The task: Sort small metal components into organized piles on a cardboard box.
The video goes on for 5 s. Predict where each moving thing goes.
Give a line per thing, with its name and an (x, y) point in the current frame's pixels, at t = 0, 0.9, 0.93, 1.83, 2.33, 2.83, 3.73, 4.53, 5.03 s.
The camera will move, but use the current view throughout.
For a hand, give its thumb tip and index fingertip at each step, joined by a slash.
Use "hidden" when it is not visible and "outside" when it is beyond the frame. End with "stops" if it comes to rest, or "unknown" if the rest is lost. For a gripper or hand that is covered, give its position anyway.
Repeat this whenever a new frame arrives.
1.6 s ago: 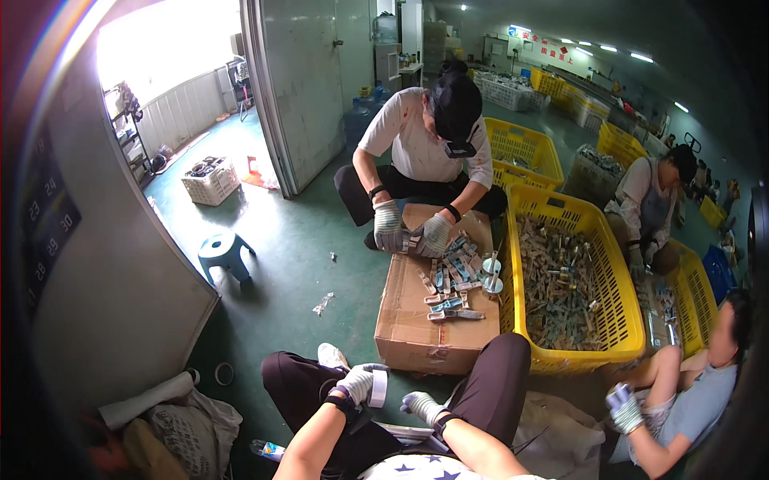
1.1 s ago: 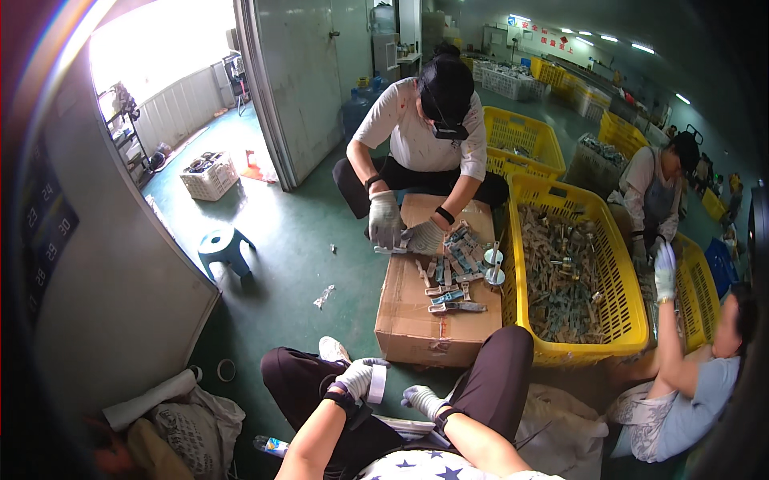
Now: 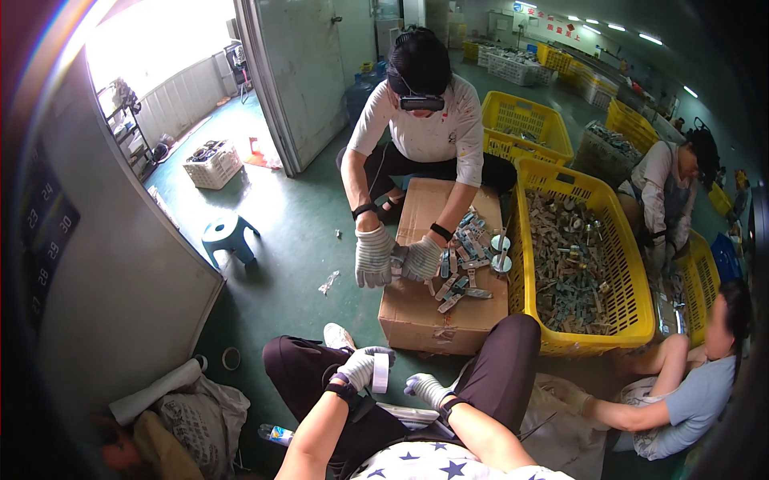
white tape roll: (380, 372) (387, 358) (387, 357) (400, 360) (387, 363) (384, 341) (387, 355) (381, 360) (396, 321)
flat grey metal blade: (477, 293) hidden hidden (454, 307) (432, 314) (427, 317) (391, 326) (448, 314) (482, 305)
left hand: (389, 358)/(392, 354) (389, 343)/(391, 341) (389, 343)/(391, 341) (397, 345)/(398, 345) (389, 345)/(393, 344) (388, 325)/(393, 323) (392, 341)/(392, 335) (389, 343)/(389, 338) (387, 309)/(396, 296)
right hand: (408, 382)/(405, 384) (459, 301)/(461, 294) (467, 295)/(469, 288) (464, 307)/(465, 306) (437, 324)/(439, 318) (435, 327)/(439, 323) (404, 327)/(409, 325) (420, 334)/(421, 333) (411, 316)/(405, 318)

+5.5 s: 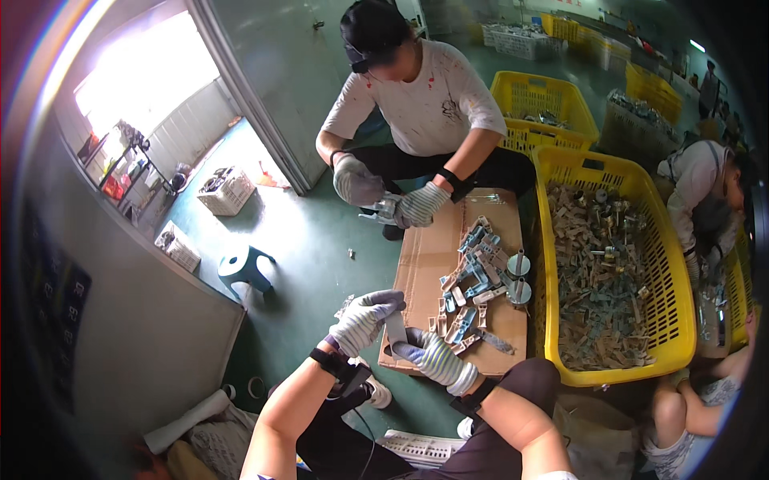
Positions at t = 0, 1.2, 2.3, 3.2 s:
white tape roll: (402, 337) (406, 344) (409, 341) (378, 380)
left hand: (393, 306)/(399, 297) (412, 217)/(391, 216) (418, 216)/(393, 212) (380, 247)/(373, 224)
right hand: (398, 351)/(389, 342) (392, 369)/(389, 361) (393, 363)/(393, 350) (371, 401)/(367, 390)

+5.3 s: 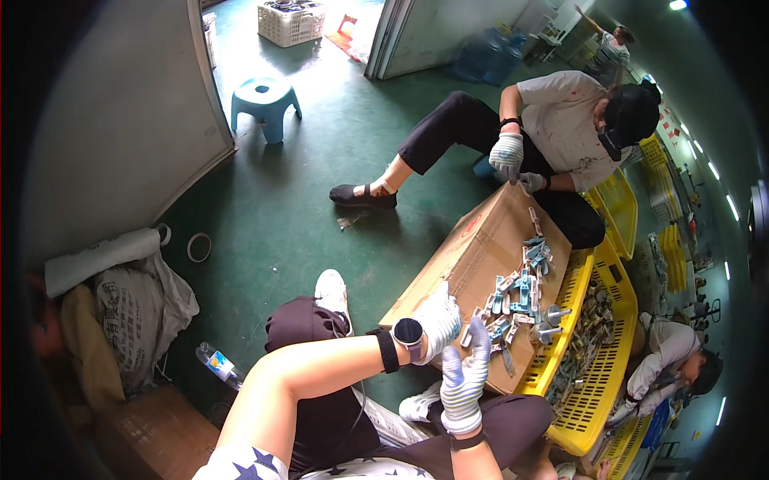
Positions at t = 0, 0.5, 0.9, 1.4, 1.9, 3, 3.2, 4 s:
left hand: (438, 310)/(436, 312) (438, 326)/(441, 322) (438, 327)/(440, 323) (436, 338)/(440, 322) (430, 327)/(432, 305) (431, 336)/(434, 308) stops
right hand: (444, 352)/(474, 325) (411, 367)/(414, 355) (395, 358)/(397, 346) (391, 356)/(387, 349) (386, 345)/(382, 340) (392, 349)/(387, 342) (390, 349)/(385, 343) (382, 342)/(376, 336)

